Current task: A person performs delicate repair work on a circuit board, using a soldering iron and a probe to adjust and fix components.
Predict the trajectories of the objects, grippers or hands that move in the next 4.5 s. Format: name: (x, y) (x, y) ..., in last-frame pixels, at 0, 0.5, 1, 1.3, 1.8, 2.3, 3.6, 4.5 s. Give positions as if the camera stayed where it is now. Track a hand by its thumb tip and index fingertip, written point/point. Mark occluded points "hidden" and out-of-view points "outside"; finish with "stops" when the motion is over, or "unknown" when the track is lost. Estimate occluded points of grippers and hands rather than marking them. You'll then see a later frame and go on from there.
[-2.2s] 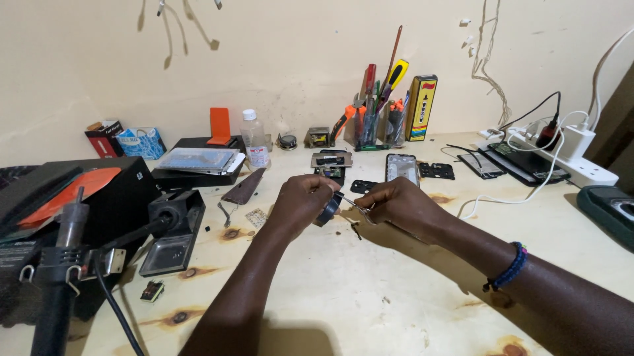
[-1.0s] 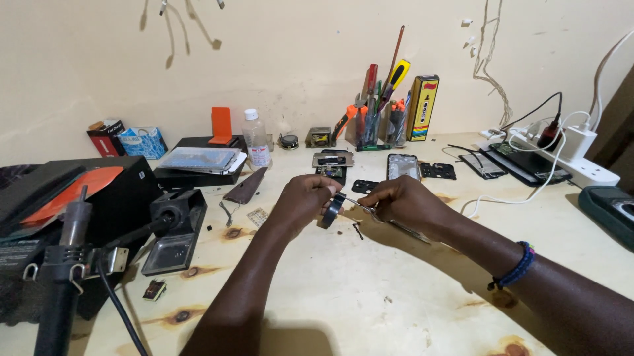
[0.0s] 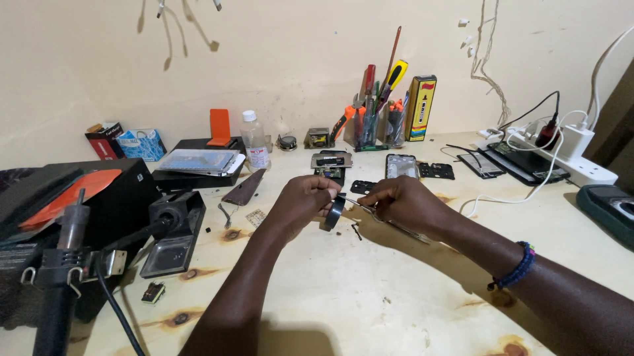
black electrical tape roll: (334, 213) (333, 213) (333, 214) (333, 214) (331, 213) (300, 201) (308, 224) hidden
small metal scissors: (381, 219) (382, 219) (382, 218) (382, 218) (380, 217) (394, 223) (408, 241) (408, 241)
small strip of black tape: hidden hidden hidden hidden hidden hidden (337, 198) (355, 194)
left hand: (334, 192)/(338, 189) (336, 190)/(339, 190) (337, 191)/(340, 192) (337, 191)/(340, 193) (334, 189)/(338, 190) (302, 177)/(310, 177) (329, 193)/(337, 197) (313, 195)/(316, 202)
right hand: (378, 216)/(362, 203) (378, 215)/(359, 205) (376, 216)/(358, 207) (377, 216)/(359, 206) (377, 212)/(358, 205) (411, 225)/(391, 213) (351, 203)/(347, 201) (367, 204)/(361, 200)

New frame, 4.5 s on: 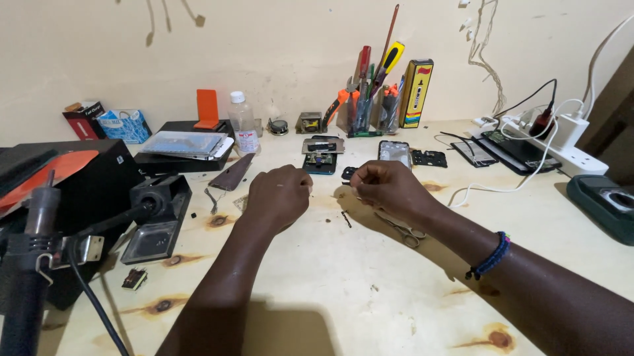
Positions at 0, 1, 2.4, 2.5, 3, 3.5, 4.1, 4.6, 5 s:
black electrical tape roll: hidden (285, 204) (279, 149) stops
thin black flex cable: (346, 219) (346, 219) hidden hidden (349, 208) (341, 197) (344, 192) (346, 191) (342, 183)
left hand: (303, 183)/(306, 190) (286, 222)/(306, 190) (319, 197)/(325, 198) (319, 198)/(324, 198) (343, 203)/(347, 204) (335, 189)/(338, 191) (337, 183)/(338, 180) (339, 192)/(343, 186) (334, 178)/(337, 174)
right hand: (359, 193)/(352, 189) (355, 199)/(346, 191) (352, 208)/(337, 186) (350, 209)/(338, 188) (354, 196)/(352, 167) (355, 184)/(351, 179) (354, 194)/(352, 194) (354, 192)/(353, 193) (357, 192)/(353, 189)

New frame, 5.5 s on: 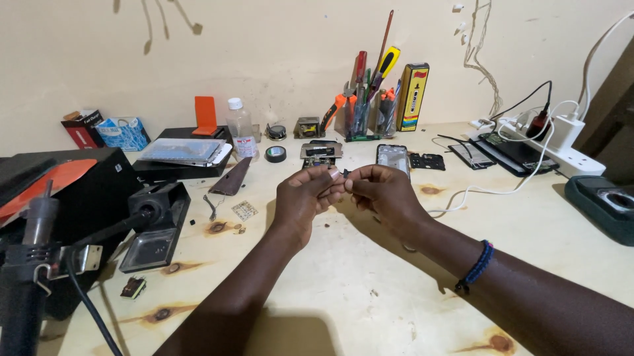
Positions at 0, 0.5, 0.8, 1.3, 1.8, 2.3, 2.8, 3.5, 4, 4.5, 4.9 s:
thin black flex cable: (343, 178) (344, 179) (336, 178) (342, 178) (340, 178) (345, 181) (335, 184) (341, 197) (340, 199) (339, 196) (336, 193)
left hand: (335, 173)/(334, 170) (340, 174)/(339, 171) (331, 174)/(331, 173) (333, 171)/(333, 169) (334, 172)/(332, 168) (339, 176)/(338, 170) (329, 179)/(332, 179) (337, 191)/(339, 192) (341, 194)/(341, 198) (337, 191)/(338, 197) (331, 186)/(334, 189)
right hand: (346, 187)/(346, 181) (348, 189)/(348, 183) (349, 192)/(351, 186) (346, 189)/(346, 186) (346, 187)/(345, 184) (348, 189)/(350, 187) (346, 190)/(348, 187) (351, 199)/(349, 192) (352, 202)/(347, 195) (350, 196)/(344, 195) (348, 192)/(349, 195)

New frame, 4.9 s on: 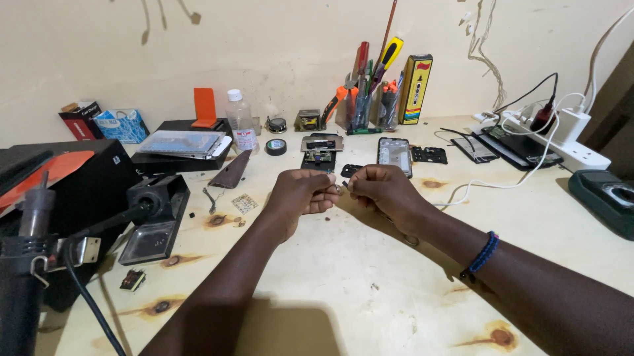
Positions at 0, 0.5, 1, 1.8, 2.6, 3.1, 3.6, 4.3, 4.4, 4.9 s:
thin black flex cable: (337, 187) (339, 187) (340, 185) (341, 182) (341, 174) (343, 175) (345, 177) (341, 177) (342, 174) (347, 177)
left hand: (332, 180)/(334, 183) (331, 175)/(332, 178) (333, 175)/(334, 178) (335, 175)/(336, 176) (334, 169)/(337, 169) (331, 166)/(335, 167) (339, 170)/(340, 169) (338, 176)/(338, 170) (339, 177)/(337, 168) (337, 179)/(343, 168)
right hand: (349, 186)/(350, 189) (346, 188)/(342, 192) (345, 187)/(342, 189) (344, 189)/(345, 192) (347, 177)/(342, 178) (347, 180)/(346, 179) (350, 183)/(352, 182) (351, 184)/(354, 164) (355, 187)/(355, 169) (358, 187)/(349, 178)

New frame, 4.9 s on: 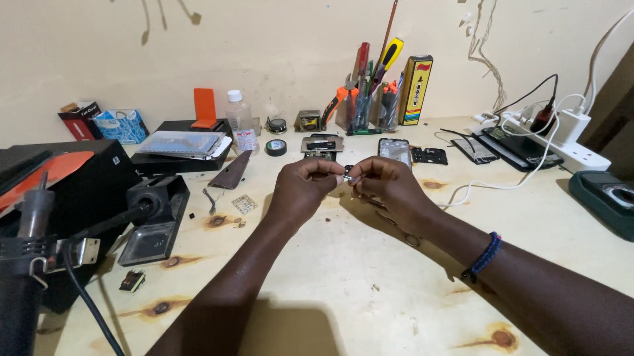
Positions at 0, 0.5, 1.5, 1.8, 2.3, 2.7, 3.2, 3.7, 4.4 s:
thin black flex cable: (348, 178) (348, 179) (349, 179) (347, 178) (344, 177) (341, 181) (345, 193) stops
left hand: (338, 179)/(343, 169) (339, 180)/(344, 170) (339, 181)/(344, 171) (337, 179)/(343, 169) (339, 181)/(343, 160) (327, 177)/(343, 176) (344, 189)/(342, 198) (341, 188)/(341, 197) (342, 191)/(345, 189)
right hand: (358, 188)/(349, 179) (360, 182)/(346, 178) (352, 191)/(348, 177) (354, 183)/(347, 180) (353, 181)/(350, 181) (354, 184)/(350, 185) (350, 193)/(347, 193) (349, 199)/(345, 185) (352, 195)/(348, 182)

